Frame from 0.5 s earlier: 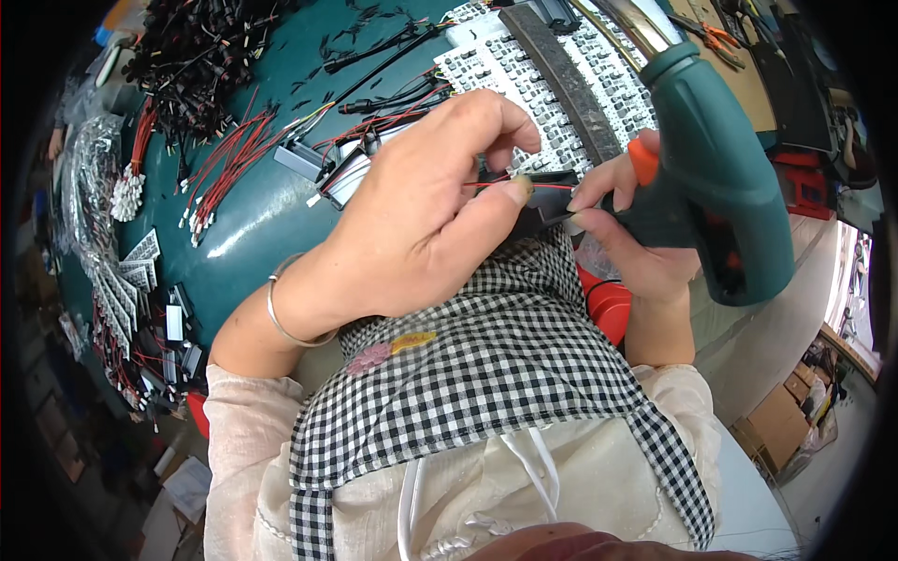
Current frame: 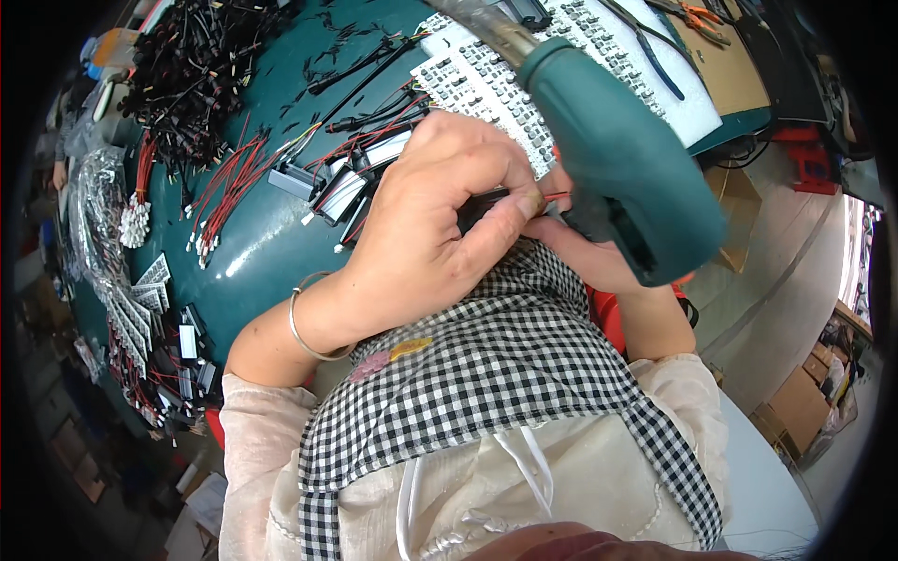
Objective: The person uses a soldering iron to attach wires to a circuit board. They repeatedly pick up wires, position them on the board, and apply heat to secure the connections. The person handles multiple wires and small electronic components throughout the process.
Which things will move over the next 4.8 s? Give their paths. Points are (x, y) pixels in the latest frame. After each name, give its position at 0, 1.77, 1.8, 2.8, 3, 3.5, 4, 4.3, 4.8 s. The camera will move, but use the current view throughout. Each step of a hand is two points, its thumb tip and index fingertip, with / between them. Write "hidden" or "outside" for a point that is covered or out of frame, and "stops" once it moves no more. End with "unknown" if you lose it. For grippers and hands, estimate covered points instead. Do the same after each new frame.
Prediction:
green soldering gun: (615, 143) (710, 202) (713, 213) (687, 271) (685, 269) (715, 257) (713, 266) (710, 272) (702, 270)
left hand: (518, 201)/(521, 194) (490, 206)/(477, 207) (494, 205)/(481, 206) (486, 200)/(485, 202) (488, 200)/(486, 203) (488, 200)/(486, 203) (491, 209)/(493, 204) (493, 211)/(492, 209) (491, 203)/(486, 205)
right hand: (530, 224)/(544, 171) (648, 272)/(663, 192) (663, 284)/(671, 207) (646, 335)/(655, 281) (644, 338)/(650, 288) (681, 329)/(681, 261) (680, 330)/(684, 270) (674, 337)/(678, 276) (667, 332)/(671, 277)

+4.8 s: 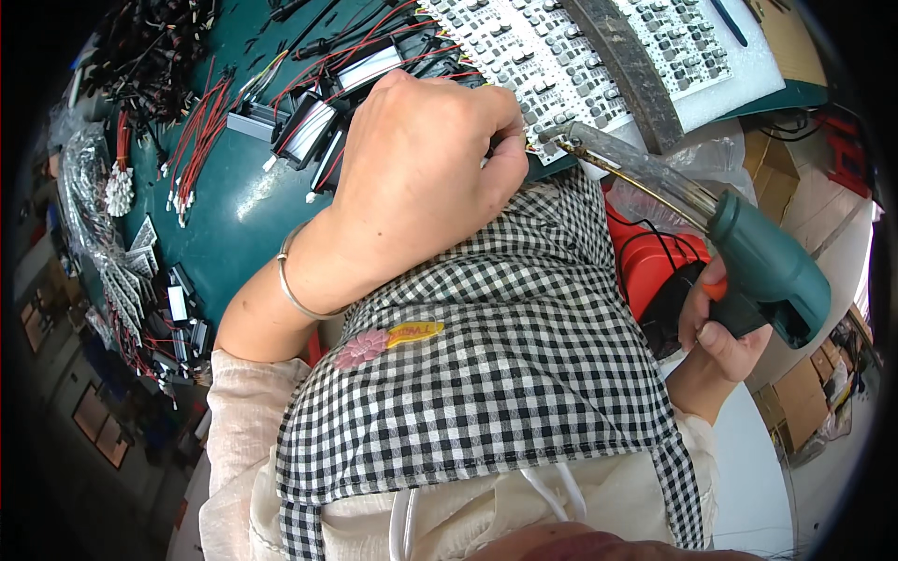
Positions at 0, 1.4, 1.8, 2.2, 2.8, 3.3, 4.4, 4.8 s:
green soldering gun: (756, 257) (815, 236) (821, 203) (829, 188) (836, 127) outside outside outside
white circuit board strip with wired modules: (516, 60) (516, 60) (516, 60) (516, 60) (516, 60) (511, 44) hidden (96, 408)
small black module with red and black wires: hidden hidden hidden hidden (373, 173) (408, 204) (378, 255) hidden
left hand: (502, 135)/(496, 138) (501, 133)/(494, 136) (503, 133)/(496, 138) (500, 137)/(494, 139) (348, 201)/(358, 174) outside (108, 102)/(133, 82) (86, 469)/(76, 448)
right hand: (707, 325)/(717, 253) (752, 326)/(762, 216) (751, 304)/(763, 179) (749, 289)/(770, 165) (695, 155)/(779, 90) (552, 3)/outside (603, 28)/outside (608, 8)/outside

